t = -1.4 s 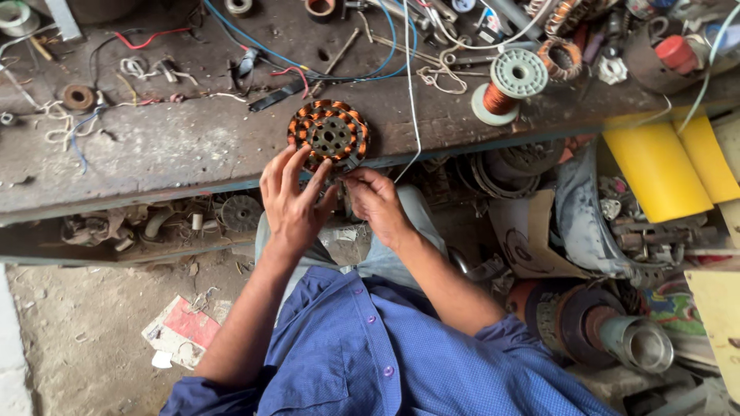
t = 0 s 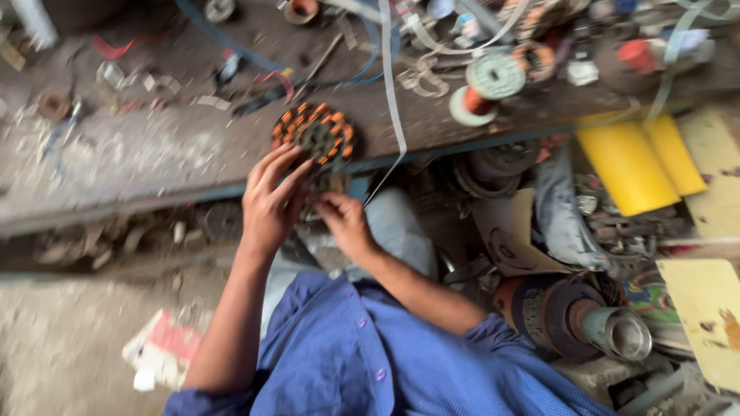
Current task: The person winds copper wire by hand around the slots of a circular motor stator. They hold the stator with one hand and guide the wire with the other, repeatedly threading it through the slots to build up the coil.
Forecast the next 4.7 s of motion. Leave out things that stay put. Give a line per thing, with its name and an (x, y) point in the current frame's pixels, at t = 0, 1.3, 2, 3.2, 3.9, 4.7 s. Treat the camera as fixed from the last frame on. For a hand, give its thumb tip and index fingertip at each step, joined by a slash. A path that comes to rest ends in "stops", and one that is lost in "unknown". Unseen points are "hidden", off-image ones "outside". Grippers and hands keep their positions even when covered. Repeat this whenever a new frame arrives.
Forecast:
thin copper wire strand: (314, 196) (365, 203) (292, 249) hidden (331, 217) (318, 187)
left hand: (306, 183)/(309, 161) (311, 191)/(299, 170) (303, 190)/(297, 180) (319, 218)/(316, 226) (342, 240)/(336, 241) (259, 148)/(250, 140)
right hand: (315, 203)/(308, 200) (381, 204)/(372, 206) (309, 256)/(295, 249) (415, 268)/(376, 232) (339, 214)/(332, 212) (328, 193)/(319, 190)

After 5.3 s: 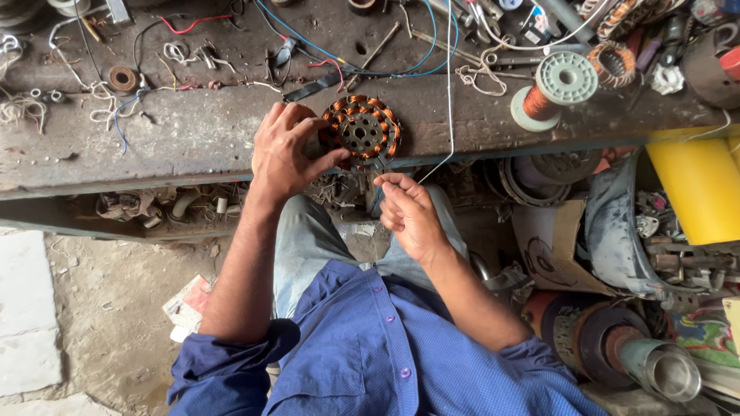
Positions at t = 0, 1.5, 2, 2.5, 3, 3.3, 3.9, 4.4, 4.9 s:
thin copper wire strand: (377, 177) (386, 215) (339, 211) (373, 179) (383, 178) (358, 187) (354, 186) (354, 182) (346, 182)
left hand: (348, 155)/(326, 125) (352, 175)/(333, 127) stops
right hand: (390, 186)/(379, 184) (398, 224)/(387, 223) (354, 221)/(342, 219) (386, 179)/(366, 184) (391, 180)/(380, 185) (371, 190)/(358, 196) (362, 198)/(354, 188) (368, 197)/(356, 181) (358, 198)/(346, 181)

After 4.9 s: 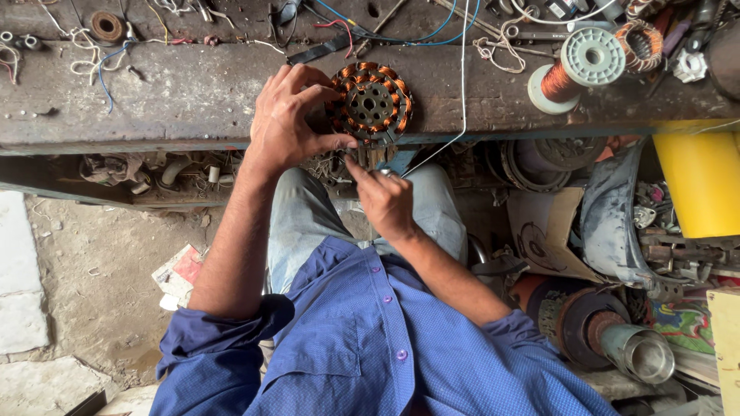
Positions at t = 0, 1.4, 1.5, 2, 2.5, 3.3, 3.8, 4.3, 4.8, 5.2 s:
thin copper wire strand: (348, 156) (389, 188) (391, 194) (387, 175) (441, 139) (341, 229) (373, 145) (370, 167) hidden hidden
left hand: (355, 147)/(336, 96) (352, 147)/(330, 93) (352, 146)/(330, 94) (352, 144)/(333, 94) (356, 150)/(337, 98) (350, 140)/(337, 100) (353, 140)/(338, 90) (362, 145)/(357, 99) (352, 154)/(343, 109) (347, 136)/(333, 96)
right hand: (360, 173)/(348, 155) (400, 191)/(391, 186) (404, 198)/(394, 194) (404, 188)/(394, 182) (449, 150)/(445, 142) (348, 234)/(339, 228) (395, 156)/(386, 141) (382, 172)/(367, 168) (398, 179)/(403, 161) (362, 178)/(360, 152)

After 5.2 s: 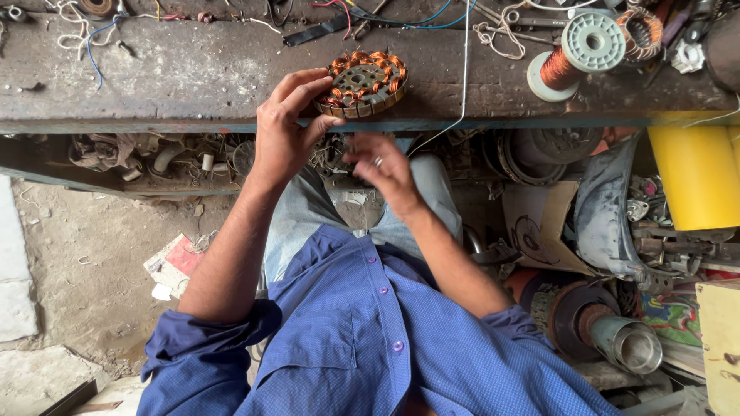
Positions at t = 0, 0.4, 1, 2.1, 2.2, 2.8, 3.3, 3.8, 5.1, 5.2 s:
thin copper wire strand: hidden hidden (377, 132) (382, 193) (384, 185) hidden hidden outside (439, 42) (438, 40)
left hand: (345, 120)/(330, 78) (344, 112)/(326, 73) (355, 136)/(344, 89) (359, 199)/(349, 202) (340, 190)/(333, 195) (226, 24)/(220, 52) outside outside (378, 108)/(377, 98) (369, 105)/(365, 97)
right hand: (360, 165)/(357, 138) (393, 175)/(391, 170) (377, 151)/(380, 132) (405, 196)/(405, 192) (428, 185)/(429, 183) (557, 71)/(552, 69) outside outside outside/(505, 13) outside/(508, 15)

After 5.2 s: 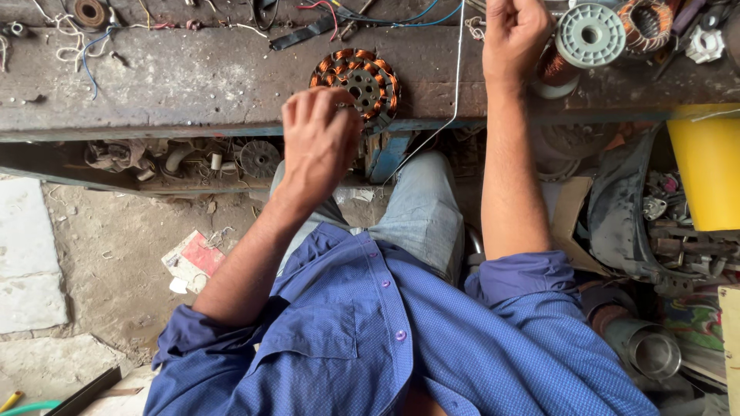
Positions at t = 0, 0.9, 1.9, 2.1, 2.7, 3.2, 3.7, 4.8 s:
thin copper wire strand: (428, 52) (383, 127) (364, 123) (362, 128) (368, 123) (377, 120) (372, 130) (367, 129)
left hand: (357, 121)/(352, 113) (338, 123)/(325, 94) (344, 135)/(323, 84) (342, 137)/(322, 86) (344, 136)/(323, 86) (338, 132)/(322, 86) stops
right hand: outside/(505, 22) (383, 138)/(383, 125) (365, 138)/(368, 119) (365, 138)/(365, 124) (370, 128)/(372, 123) (382, 119)/(381, 123) (379, 134)/(373, 133) (372, 134)/(370, 135)

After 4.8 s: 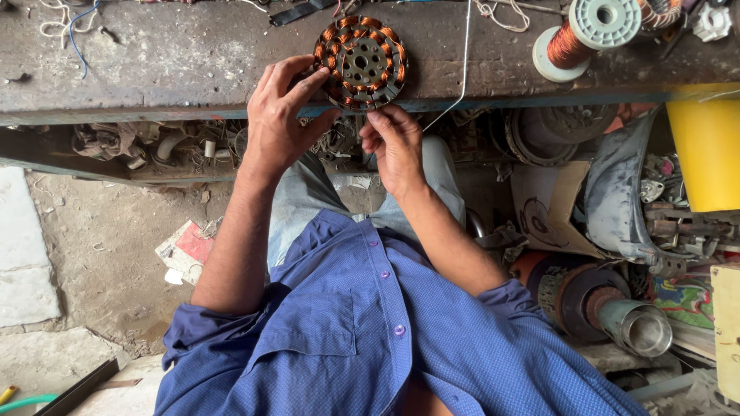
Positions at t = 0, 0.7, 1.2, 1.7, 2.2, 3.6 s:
thin copper wire strand: (369, 112) (365, 113) (368, 113) (368, 113) hidden (423, 158)
left hand: (335, 115)/(326, 69) (332, 115)/(323, 70) (333, 115)/(323, 69) (333, 114)/(322, 70) (343, 113)/(339, 95) (414, 178)/(406, 169)
right hand: (375, 117)/(373, 118) (372, 116)/(368, 119) (374, 116)/(374, 117) (376, 115)/(372, 116) (413, 178)/(411, 177) (427, 171)/(440, 145)

